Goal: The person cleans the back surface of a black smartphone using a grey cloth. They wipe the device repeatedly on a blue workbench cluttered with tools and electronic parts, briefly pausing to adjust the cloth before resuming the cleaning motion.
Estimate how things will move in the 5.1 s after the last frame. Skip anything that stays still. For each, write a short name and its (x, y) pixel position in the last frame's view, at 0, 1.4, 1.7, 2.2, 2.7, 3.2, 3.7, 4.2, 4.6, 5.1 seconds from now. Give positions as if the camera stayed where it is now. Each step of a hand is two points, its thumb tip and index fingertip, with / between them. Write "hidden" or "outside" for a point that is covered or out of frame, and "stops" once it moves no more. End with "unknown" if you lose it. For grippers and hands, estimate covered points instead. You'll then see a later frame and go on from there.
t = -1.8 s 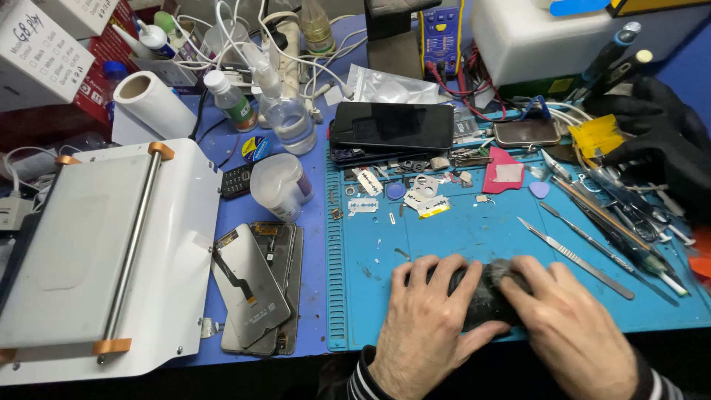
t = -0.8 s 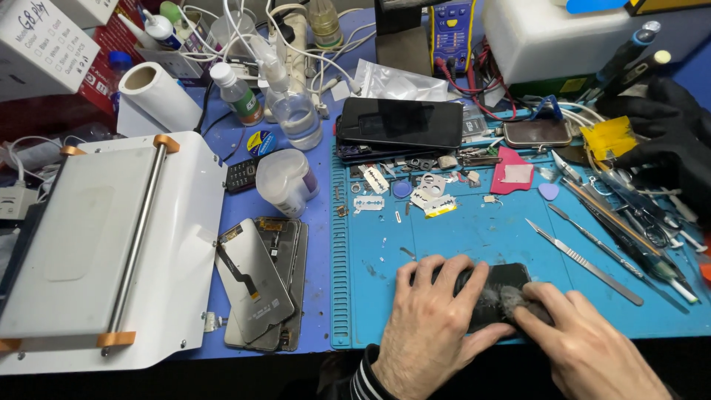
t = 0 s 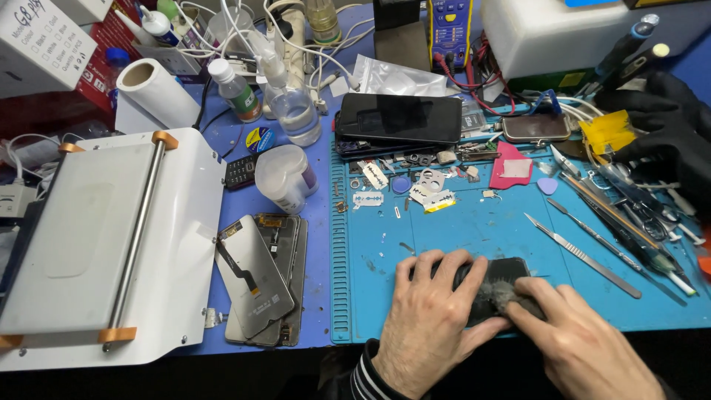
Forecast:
grey cloth: (507, 297) (510, 297) (514, 291) (510, 296) (512, 290) (512, 270) (507, 273) (507, 293) (520, 267) (511, 269)
right hand: (554, 339)/(509, 308) (552, 334)/(506, 306) (558, 331)/(509, 304) (549, 334)/(507, 306) (557, 330)/(508, 303) (547, 310)/(509, 279) (546, 316)/(504, 282) (541, 331)/(503, 304) (548, 304)/(520, 281) (543, 307)/(510, 280)

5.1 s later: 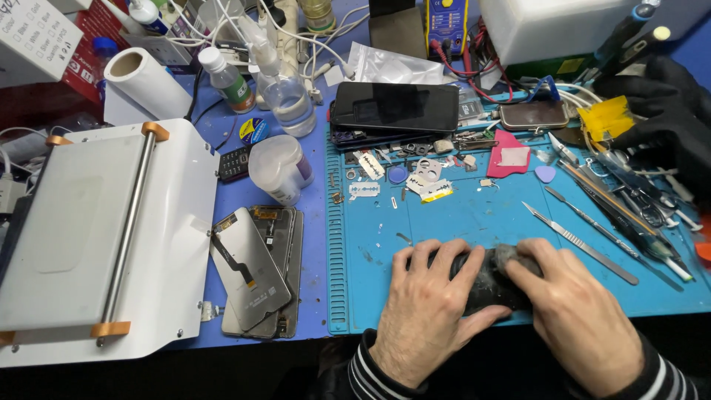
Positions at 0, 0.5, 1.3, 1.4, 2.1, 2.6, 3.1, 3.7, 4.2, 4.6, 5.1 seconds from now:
grey cloth: (510, 259) (513, 280) (519, 286) (510, 259) (525, 299) (527, 296) (530, 279) (539, 308) (535, 296) (544, 311) (547, 315)
left hand: (508, 309)/(479, 251) (508, 309)/(479, 251) (511, 310)/(479, 251) (509, 309)/(480, 251) (509, 313)/(480, 255) (512, 319)/(481, 258) (513, 321)/(483, 260) (514, 324)/(482, 265) stops
right hand: (542, 297)/(509, 270) (549, 321)/(507, 288) (557, 324)/(514, 301) (539, 301)/(508, 270) (554, 339)/(519, 313) (569, 340)/(522, 304) (561, 315)/(532, 292) (589, 360)/(542, 323) (580, 329)/(537, 303) (593, 351)/(546, 320) (591, 352)/(552, 324)

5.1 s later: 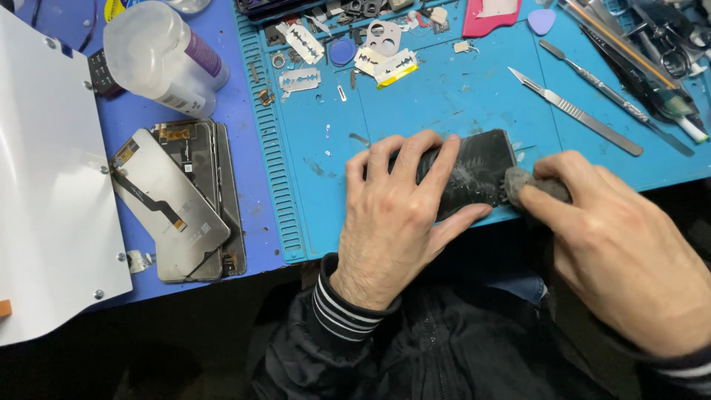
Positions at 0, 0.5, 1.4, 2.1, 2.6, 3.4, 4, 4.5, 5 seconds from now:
grey cloth: (523, 187) (521, 171) (518, 175) (509, 161) (516, 183) (501, 173) (476, 147) (472, 156) (503, 195)
left hand: (489, 205)/(453, 140) (487, 207)/(453, 141) (488, 204)/(452, 140) (487, 205)/(452, 139) (485, 206)/(451, 140) (485, 212)/(447, 140) (480, 214)/(445, 138) (485, 218)/(428, 115) (469, 213)/(441, 130)
right hand: (567, 220)/(528, 196) (565, 208)/(525, 178) (561, 214)/(526, 190) (548, 195)/(516, 176) (561, 229)/(523, 198) (552, 217)/(504, 188) (500, 180)/(485, 158) (501, 188)/(478, 170) (548, 231)/(503, 206)

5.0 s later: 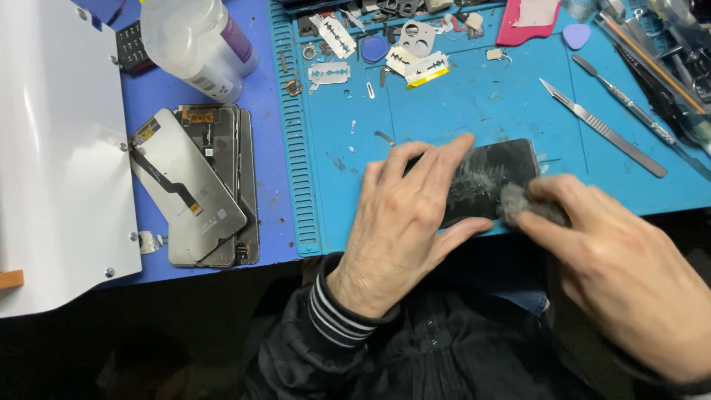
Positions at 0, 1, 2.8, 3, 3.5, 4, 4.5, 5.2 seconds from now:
grey cloth: (521, 207) (514, 222) (396, 238) (440, 172) (573, 129) (526, 163) (446, 242) (454, 268)
clear spray bottle: hidden hidden outside (678, 253) (619, 284) (673, 202) outside outside
left hand: (488, 223)/(468, 139) (472, 221)/(468, 129) (330, 212)/(346, 187) (379, 155)/(400, 116) (536, 156)/(566, 99) (497, 168)/(528, 116) (457, 254)/(463, 197) (494, 305)/(506, 239)
right hand: (565, 246)/(521, 218) (568, 268)/(509, 233) unknown

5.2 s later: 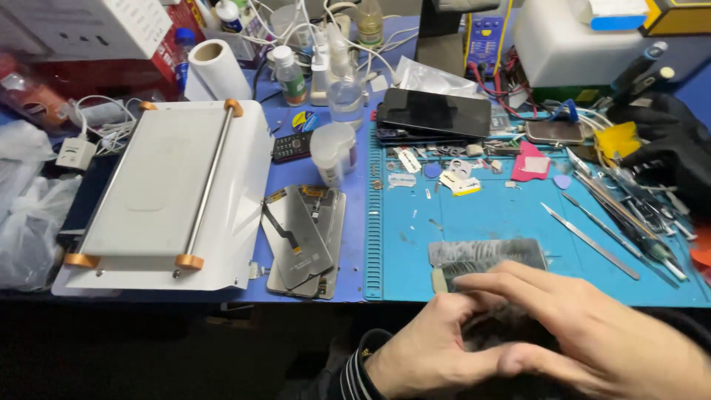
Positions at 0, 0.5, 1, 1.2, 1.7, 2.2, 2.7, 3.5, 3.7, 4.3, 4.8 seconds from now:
grey cloth: (497, 330) (562, 346) (657, 351) (617, 367) (562, 312) (550, 300) (558, 311) (556, 289) (559, 286) (550, 271) (561, 287)
left hand: (526, 353)/(532, 320) (568, 300)/(551, 281) (598, 349)/(594, 353) (606, 376)/(578, 376) (538, 308)/(513, 251) (535, 308)/(510, 254) (539, 312)/(514, 256) (543, 309)/(516, 256) stops
right hand: (505, 349)/(460, 280) (564, 359)/(548, 331) (678, 347)/(624, 335) (601, 378)/(598, 348) (591, 342)/(570, 327) (586, 334)/(560, 314) (588, 345)/(569, 328) (586, 328)/(566, 313) (588, 324)/(564, 301) (585, 316)/(562, 296) (589, 320)/(570, 302)

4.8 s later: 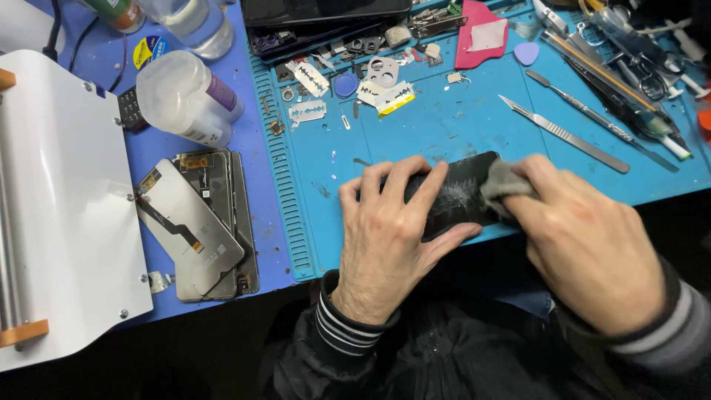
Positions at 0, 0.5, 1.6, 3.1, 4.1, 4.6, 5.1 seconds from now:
grey cloth: (504, 187) (509, 204) (500, 185) (501, 199) (489, 181) (482, 198) (492, 208)
left hand: (480, 226)/(443, 168) (480, 226)/(443, 168) (478, 226)/(442, 166) (476, 225)/(439, 165) (474, 223)/(439, 163) (472, 218)/(437, 155) (472, 215)/(439, 154)
right hand: (535, 219)/(515, 202) (545, 234)/(527, 225) (530, 215)/(515, 206) (548, 238)/(526, 230) (527, 213)/(514, 215) (528, 223)/(504, 219) (533, 230)/(502, 225)

